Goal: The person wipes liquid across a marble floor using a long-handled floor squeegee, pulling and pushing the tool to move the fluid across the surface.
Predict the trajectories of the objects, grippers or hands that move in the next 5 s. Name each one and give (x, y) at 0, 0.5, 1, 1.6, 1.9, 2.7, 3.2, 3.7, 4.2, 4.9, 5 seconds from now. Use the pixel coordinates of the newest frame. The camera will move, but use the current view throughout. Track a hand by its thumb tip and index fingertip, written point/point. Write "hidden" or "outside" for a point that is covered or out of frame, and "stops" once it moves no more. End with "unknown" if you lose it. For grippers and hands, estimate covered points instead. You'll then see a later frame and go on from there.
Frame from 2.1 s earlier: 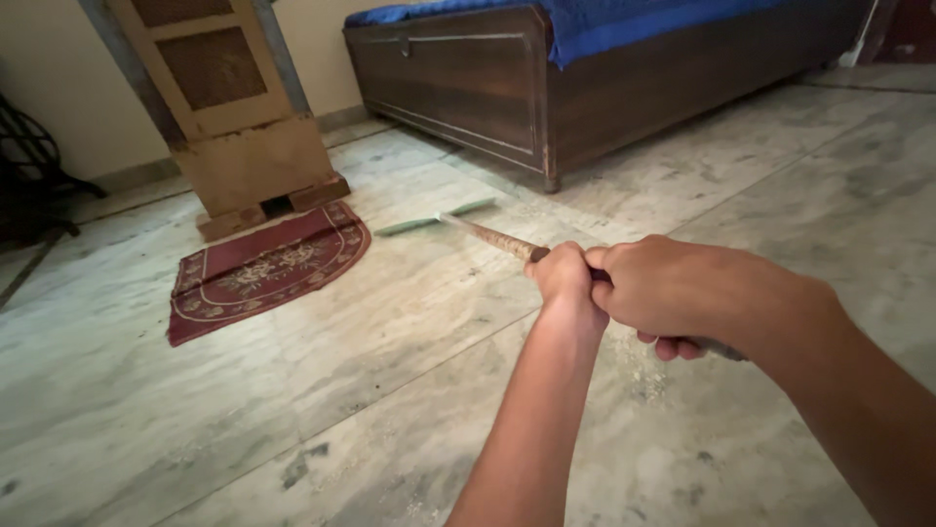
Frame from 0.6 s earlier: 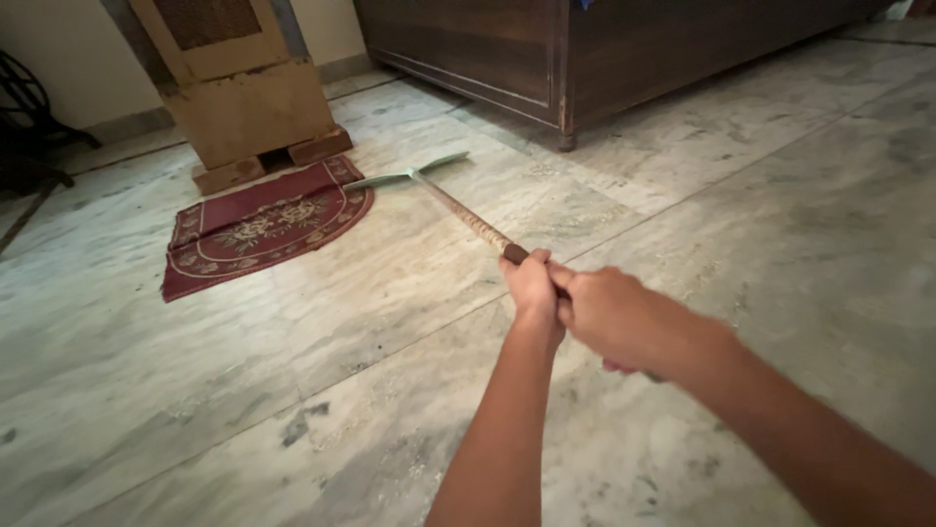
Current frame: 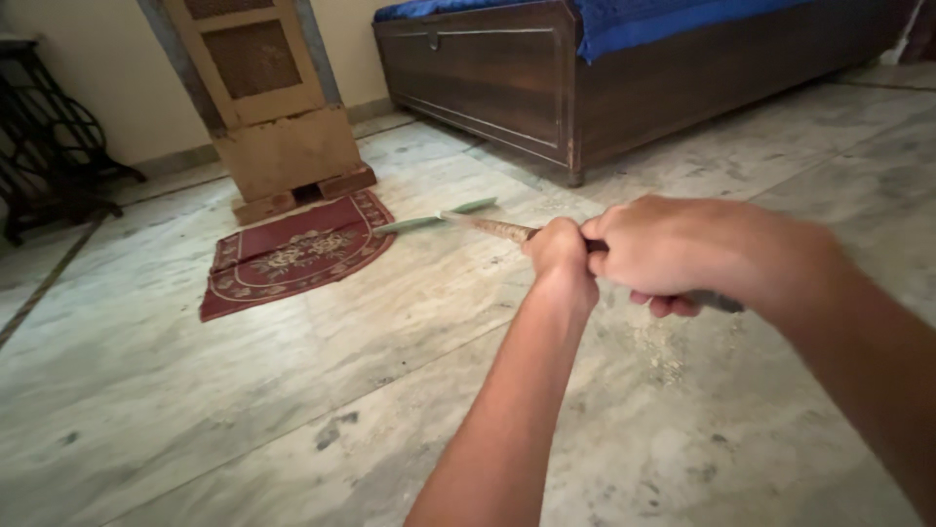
long-handled green floor squeegee: (494, 227) (452, 204) (343, 251) (333, 266) (336, 247) (310, 225) (298, 241) (317, 253) (328, 236) (135, 231) (102, 250)
left hand: (569, 228)/(546, 235) (537, 207)/(530, 203) (442, 266)/(410, 271) (419, 288)/(398, 288) (419, 256)/(409, 262) (401, 229)/(390, 229) (395, 269)/(365, 268) (410, 271)/(391, 274) (432, 231)/(407, 229) (275, 245)/(244, 242) (241, 262)/(205, 260)
right hand: (601, 251)/(606, 264) (545, 232)/(568, 260) (458, 301)/(444, 290) (420, 320)/(415, 309) (449, 278)/(441, 270) (411, 255)/(409, 248) (390, 306)/(389, 293) (421, 300)/(412, 294) (448, 239)/(439, 248) (230, 284)/(237, 276) (198, 300)/(206, 295)

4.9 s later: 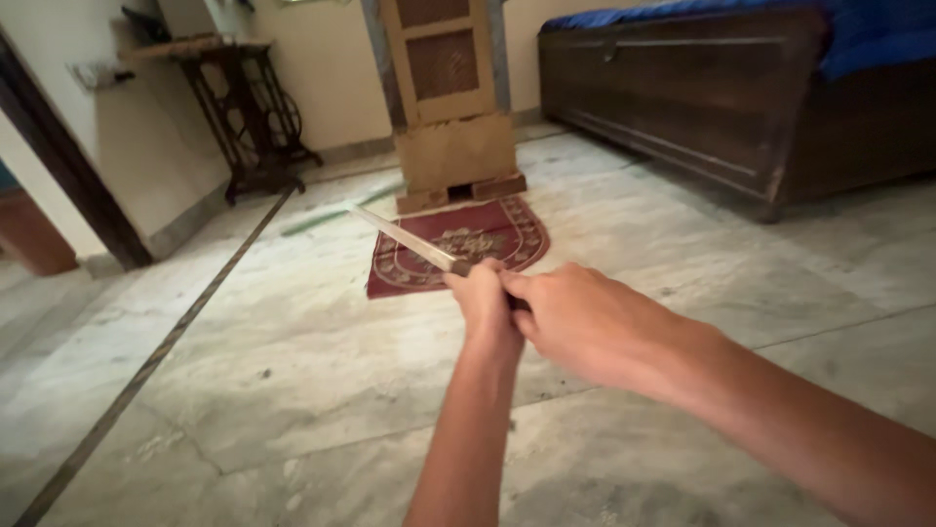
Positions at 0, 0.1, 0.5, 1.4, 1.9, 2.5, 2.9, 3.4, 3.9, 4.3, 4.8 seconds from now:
long-handled green floor squeegee: (414, 243) (381, 253) (296, 287) (266, 327) (249, 322) (276, 309) (269, 323) (250, 348) (266, 343) (249, 353) (235, 357)
left hand: (499, 267)/(467, 258) (464, 275)/(427, 267) (376, 307)/(336, 311) (344, 337)/(328, 339) (344, 334)/(326, 338) (379, 305)/(365, 314) (360, 323)/(360, 320) (323, 366)/(313, 366) (329, 372)/(305, 373) (321, 389)/(285, 395) (317, 380)/(281, 387)
right hand: (516, 312)/(507, 302) (473, 317)/(468, 311) (373, 341)/(372, 329) (323, 373)/(319, 363) (305, 373)/(306, 370) (360, 370)/(361, 331) (343, 392)/(329, 351) (318, 437)/(297, 400) (322, 442)/(306, 400) (304, 473)/(294, 410) (313, 454)/(300, 399)

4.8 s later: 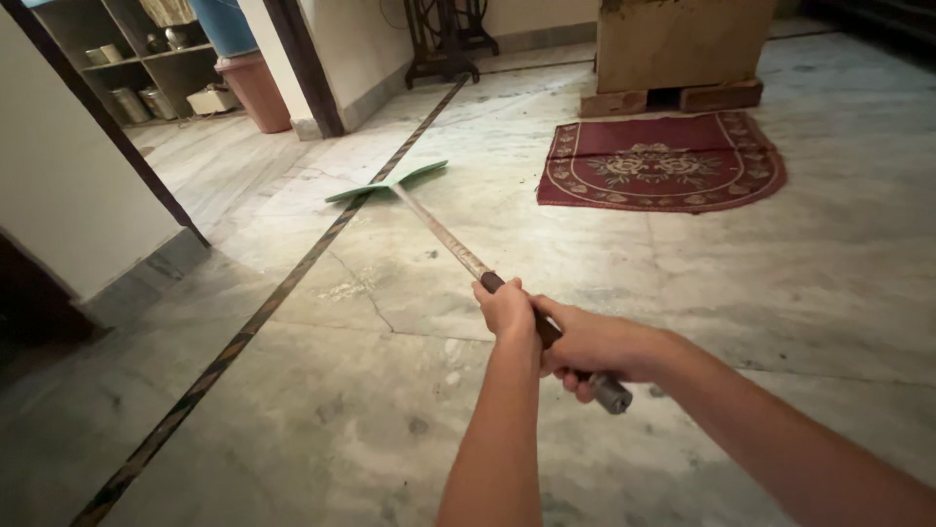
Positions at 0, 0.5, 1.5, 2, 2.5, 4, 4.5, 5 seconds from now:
long-handled green floor squeegee: (452, 243) (446, 225) (431, 223) (414, 236) (417, 220) (364, 256) (389, 229) (393, 198)
left hand: (516, 284)/(476, 281) (521, 247)/(490, 248) (495, 249)/(475, 245) (479, 271)/(463, 264) (488, 228)/(463, 235) (436, 290)/(410, 279) (476, 238)/(445, 245) (497, 183)/(459, 210)
right hand: (541, 369)/(521, 305) (556, 320)/(526, 268) (534, 308)/(502, 264) (523, 341)/(494, 279) (531, 285)/(511, 272) (473, 359)/(444, 307) (518, 300)/(490, 243) (537, 241)/(520, 204)

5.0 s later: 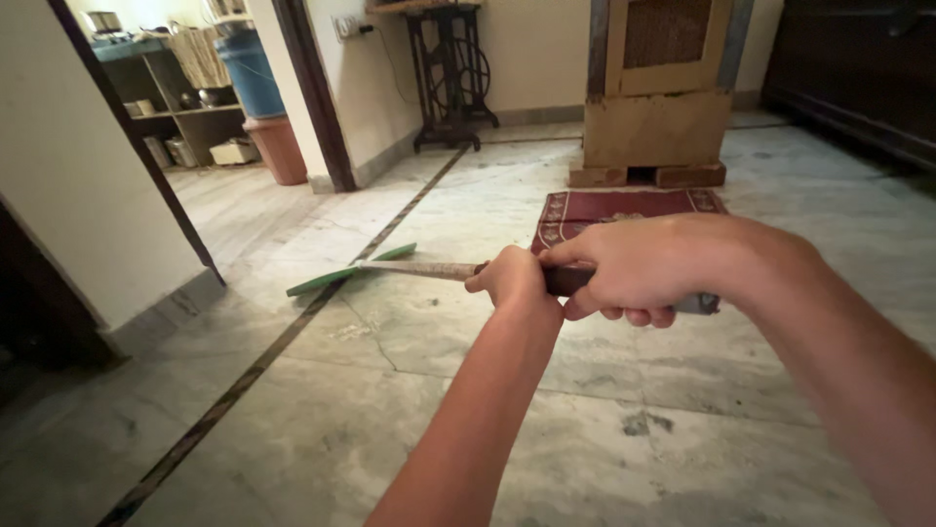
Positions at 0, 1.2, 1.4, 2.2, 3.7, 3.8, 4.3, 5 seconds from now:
long-handled green floor squeegee: (436, 269) (379, 295) (375, 298) (430, 276) (407, 290) (411, 289) (440, 271) (439, 278)
left hand: (518, 259)/(481, 278) (450, 335)/(418, 328) (451, 335)/(419, 329) (539, 280)/(486, 297) (483, 323)/(450, 320) (487, 316)/(454, 315) (533, 272)/(488, 286) (512, 301)/(482, 302)
right hand: (564, 315)/(546, 282) (482, 392)/(460, 355) (478, 391)/(457, 361) (585, 340)/(566, 277) (523, 378)/(496, 336) (530, 373)/(507, 334) (582, 336)/(560, 269) (555, 352)/(530, 319)

